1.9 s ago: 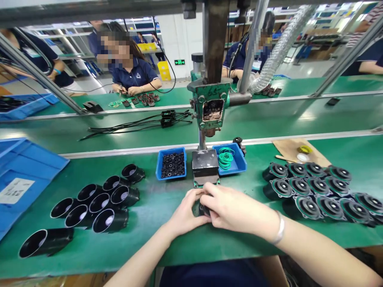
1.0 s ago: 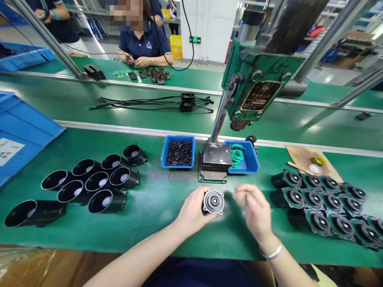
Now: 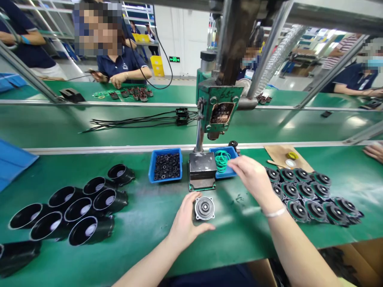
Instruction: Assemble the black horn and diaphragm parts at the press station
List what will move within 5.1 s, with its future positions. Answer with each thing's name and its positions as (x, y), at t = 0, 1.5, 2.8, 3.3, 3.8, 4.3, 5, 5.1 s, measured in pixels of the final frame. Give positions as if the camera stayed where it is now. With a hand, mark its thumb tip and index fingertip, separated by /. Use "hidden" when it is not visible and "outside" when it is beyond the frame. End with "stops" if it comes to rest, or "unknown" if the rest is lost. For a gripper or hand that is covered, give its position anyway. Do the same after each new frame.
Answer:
black cylindrical housing: (202, 212) (253, 221) (280, 212) stops
rotor with round black cap: (205, 207) hidden (287, 212) stops
rotor with round black cap: (233, 146) hidden hidden (255, 140) (202, 204) (193, 207) (200, 204) (199, 203)
left hand: (211, 224)/(200, 195) (202, 223)/(202, 198) (199, 224)/(206, 205) (201, 224)/(208, 207) (202, 216)/(198, 211) (191, 211)/(194, 204) (169, 165)/(173, 166) (171, 166)/(174, 166)
right hand: (228, 167)/(225, 167) (251, 223)/(249, 209) unknown

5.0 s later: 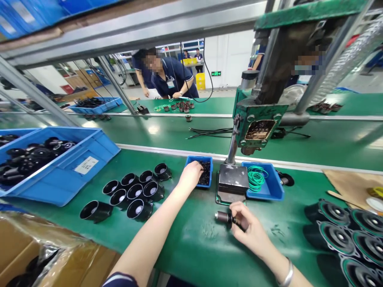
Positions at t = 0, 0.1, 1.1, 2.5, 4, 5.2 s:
black cylindrical housing: (139, 210) (139, 210) (139, 210) (139, 210) (204, 213) (221, 231)
rotor with round black cap: (226, 218) (226, 217) (233, 214) (235, 220) (244, 224) hidden
left hand: (201, 171)/(205, 172) (202, 171)/(205, 172) (224, 203)/(218, 212) (223, 249)/(225, 199) (209, 210)/(205, 207) (232, 234)/(232, 214)
right hand: (234, 225)/(235, 221) (234, 224)/(235, 220) (241, 225)/(236, 224) (240, 228)/(243, 225) (250, 228)/(252, 221) (214, 224)/(213, 208)

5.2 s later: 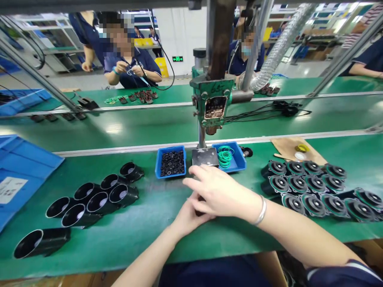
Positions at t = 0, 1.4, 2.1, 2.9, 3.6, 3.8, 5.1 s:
black cylindrical housing: (200, 210) (203, 204) (205, 203) (206, 205) (231, 192) (258, 173) (259, 172)
rotor with round black cap: hidden (206, 200) (206, 199) (207, 200) hidden hidden (263, 169)
green rubber sealing ring: hidden (224, 156) (231, 156) (207, 203) hidden hidden hidden
left hand: (211, 210)/(209, 193) (210, 209)/(204, 193) (210, 211)/(201, 186) (198, 205)/(204, 207) (206, 213)/(205, 189) (205, 211)/(206, 189) (206, 213)/(209, 195)
right hand: (191, 207)/(189, 194) (227, 156)/(227, 159) (232, 162)/(230, 161) (214, 213)/(212, 210) (231, 196)/(226, 184) (256, 175)/(252, 165) (248, 155)/(249, 153)

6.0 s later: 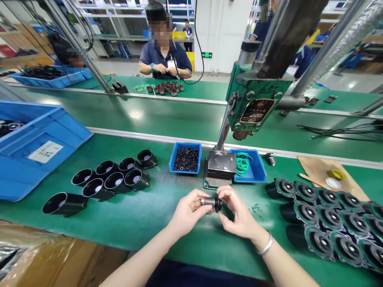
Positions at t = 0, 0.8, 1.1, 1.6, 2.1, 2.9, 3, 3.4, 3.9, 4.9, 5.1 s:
black cylindrical housing: (137, 179) (137, 179) (137, 179) (137, 179) (137, 179) (137, 179) (137, 179) (137, 179) (159, 190) (189, 208) (190, 208)
rotor with round black cap: (212, 203) (221, 199) (222, 196) (226, 197) (225, 201) (229, 199) (229, 200) (224, 203) (223, 201) stops
small black washer: hidden hidden hidden (199, 179) (212, 198) hidden hidden hidden hidden hidden hidden
left hand: (213, 207)/(207, 202) (184, 164)/(185, 163) (189, 164)/(190, 163) (201, 179)/(198, 177) (214, 196)/(211, 193) (218, 207)/(218, 186) (215, 216)/(218, 186) (210, 230)/(213, 185) (163, 196)/(161, 201) (195, 217)/(193, 191) (200, 221)/(191, 196)
right hand: (222, 213)/(219, 201) (227, 201)/(229, 196) (226, 199)/(229, 194) (228, 204)/(234, 197) (232, 212)/(234, 206) (235, 212)/(237, 206) (235, 212)/(237, 205) (228, 211)/(232, 208) (227, 207)/(231, 203) stops

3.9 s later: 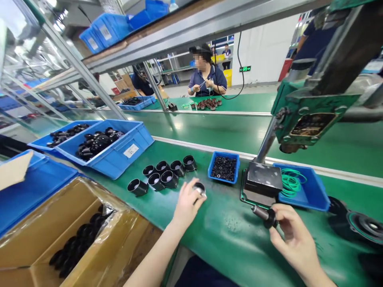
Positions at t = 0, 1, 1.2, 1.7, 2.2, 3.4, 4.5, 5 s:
black cylindrical housing: (199, 191) (225, 214) (226, 215) (234, 215) (229, 215) (239, 229) (248, 223) (250, 223)
rotor with round black cap: (266, 215) (265, 212) (266, 212) (263, 212) (259, 232) hidden (253, 218) (255, 218)
left hand: (203, 197)/(201, 200) (232, 225)/(231, 197) (237, 231)/(228, 203) (240, 224)/(230, 209) (231, 204)/(231, 209) (253, 233)/(254, 210) (255, 234)/(252, 211) (258, 238)/(250, 203)
right hand: (270, 225)/(275, 221) (271, 224)/(276, 218) (272, 224)/(277, 219) (272, 218)/(277, 214) (267, 237)/(269, 231) (225, 211)/(221, 191) (296, 187)/(300, 186) (302, 192)/(300, 193)

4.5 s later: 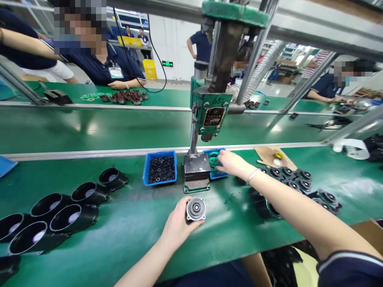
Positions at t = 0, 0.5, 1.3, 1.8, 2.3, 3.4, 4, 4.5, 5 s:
black cylindrical housing: (193, 214) (195, 213) (197, 212) (198, 213) (250, 191) stops
rotor with round black cap: (196, 208) (197, 208) (197, 207) (199, 210) hidden (252, 191) stops
rotor with round black cap: (237, 168) (237, 168) (237, 168) (237, 168) (237, 168) (196, 206) (192, 207) (194, 205) (195, 203)
green rubber sealing ring: (215, 162) (219, 164) (197, 211) hidden hidden hidden hidden hidden hidden
left hand: (200, 218)/(194, 201) (202, 222)/(192, 195) (187, 213)/(193, 218) (192, 221)/(190, 194) (192, 221)/(196, 198) (195, 215)/(191, 211) (192, 210)/(193, 205) (164, 173)/(166, 171) (166, 166)/(164, 167)
right hand: (219, 166)/(220, 164) (221, 169)/(221, 171) (204, 221)/(205, 218) (198, 221)/(195, 205) (252, 191)/(248, 183) (194, 212)/(190, 204) (199, 211)/(199, 201) (200, 211)/(201, 202) (201, 209)/(203, 199)

